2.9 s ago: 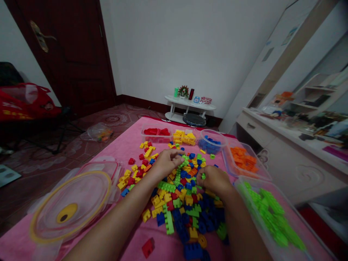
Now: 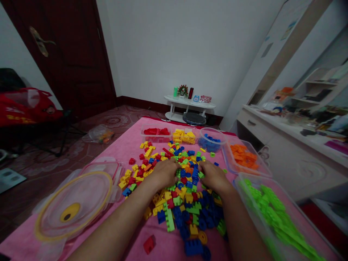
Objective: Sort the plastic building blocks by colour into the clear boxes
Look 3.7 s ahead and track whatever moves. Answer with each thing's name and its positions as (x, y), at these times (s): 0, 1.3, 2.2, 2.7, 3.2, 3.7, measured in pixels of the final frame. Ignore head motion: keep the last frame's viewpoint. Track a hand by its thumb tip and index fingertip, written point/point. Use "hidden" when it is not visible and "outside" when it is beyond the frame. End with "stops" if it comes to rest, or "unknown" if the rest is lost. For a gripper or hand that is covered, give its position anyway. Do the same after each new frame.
bunch of green blocks: hidden (169, 183) (184, 164) (255, 176) (277, 214) hidden
left hand: (177, 179)/(182, 169) (157, 156)/(158, 155) (174, 160)/(177, 159) (184, 160)/(186, 155) (183, 161)/(185, 157) (179, 163)/(182, 159)
right hand: (205, 179)/(201, 172) (168, 191)/(172, 185) (186, 155)/(182, 158) (248, 164)/(246, 169) unknown

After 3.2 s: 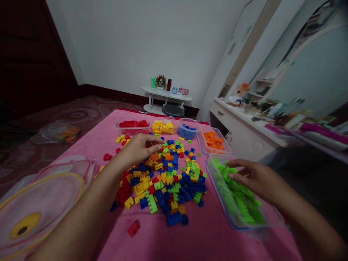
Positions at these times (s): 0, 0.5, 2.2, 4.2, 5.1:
long green block: (152, 203) (151, 203) (140, 198) stops
left hand: (161, 148)/(164, 145) (158, 150)/(161, 147) (132, 133)/(134, 133) unknown

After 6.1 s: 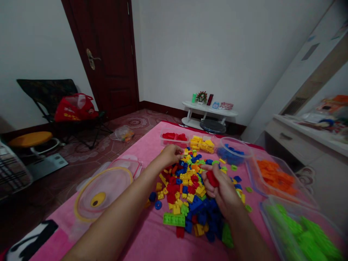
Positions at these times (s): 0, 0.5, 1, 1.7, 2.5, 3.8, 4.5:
bunch of red blocks: (212, 178) (196, 185) (204, 179) (199, 173) (169, 131) hidden hidden
bunch of red blocks: hidden hidden hidden hidden hidden (180, 226) (184, 213)
left hand: (183, 158)/(184, 154) (170, 183)/(178, 176) (171, 182)/(175, 181) (193, 157)/(202, 168) (166, 119)/(172, 123) (172, 198)/(178, 189) (173, 171)/(173, 166)
right hand: (209, 167)/(201, 168) (198, 189)/(191, 177) (200, 181)/(201, 173) (200, 173)/(203, 159) (218, 165)/(217, 160) (185, 233)/(183, 232) (187, 214)/(183, 210)

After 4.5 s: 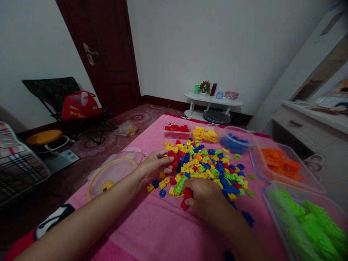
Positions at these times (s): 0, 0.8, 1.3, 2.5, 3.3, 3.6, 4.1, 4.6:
bunch of red blocks: (186, 197) (192, 174) (174, 123) hidden hidden hidden hidden hidden
bunch of green blocks: hidden hidden hidden (246, 168) (231, 173) (227, 181) (221, 180) (227, 181)
left hand: (175, 160)/(175, 155) (186, 160)/(196, 167) (171, 116)/(176, 117) (203, 166)/(204, 165) (192, 179)/(198, 174) (196, 168)/(198, 166) (202, 158)/(199, 157) (199, 170)/(205, 167)
right hand: (189, 198)/(186, 195) (188, 174)/(188, 166) (221, 155)/(217, 156) (243, 168)/(239, 165) (229, 173)/(227, 169) (218, 159)/(217, 162) (210, 158)/(209, 158) (218, 159)/(219, 156)

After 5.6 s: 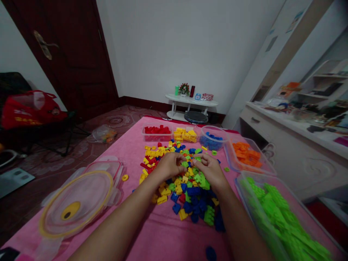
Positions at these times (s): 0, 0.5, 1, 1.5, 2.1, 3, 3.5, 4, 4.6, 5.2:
bunch of green blocks: (200, 178) (205, 176) (269, 198) hidden hidden hidden hidden hidden hidden hidden
left hand: (187, 170)/(186, 162) (197, 164)/(200, 151) (191, 163)/(194, 158) (211, 225)/(224, 198) (171, 166)/(178, 166) (180, 168)/(183, 162) (183, 170)/(187, 165) (180, 183)/(181, 181) (186, 173)/(182, 171) (187, 154)/(190, 159)
right hand: (192, 161)/(193, 158) (199, 158)/(196, 156) (271, 186)/(274, 182) (224, 190)/(224, 175) (231, 214)/(222, 208) (215, 220)/(206, 211) (216, 230)/(208, 210) (202, 187)/(202, 178) (202, 170)/(203, 172) (201, 167)/(202, 165)

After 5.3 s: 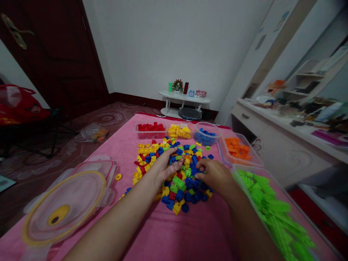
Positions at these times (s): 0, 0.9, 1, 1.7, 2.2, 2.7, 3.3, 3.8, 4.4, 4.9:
bunch of blue blocks: (174, 160) (190, 161) (193, 160) (211, 138) (195, 140) (187, 149) (196, 156) (187, 145) (207, 136) (200, 131)
left hand: (178, 150)/(180, 152) (191, 153)/(194, 156) (197, 158)/(200, 157) (167, 142)/(181, 146) (173, 142)/(177, 141) (183, 150)/(186, 147) (184, 154)/(188, 149) (179, 148)/(183, 145) (176, 147)/(181, 149) (174, 144)/(176, 145)

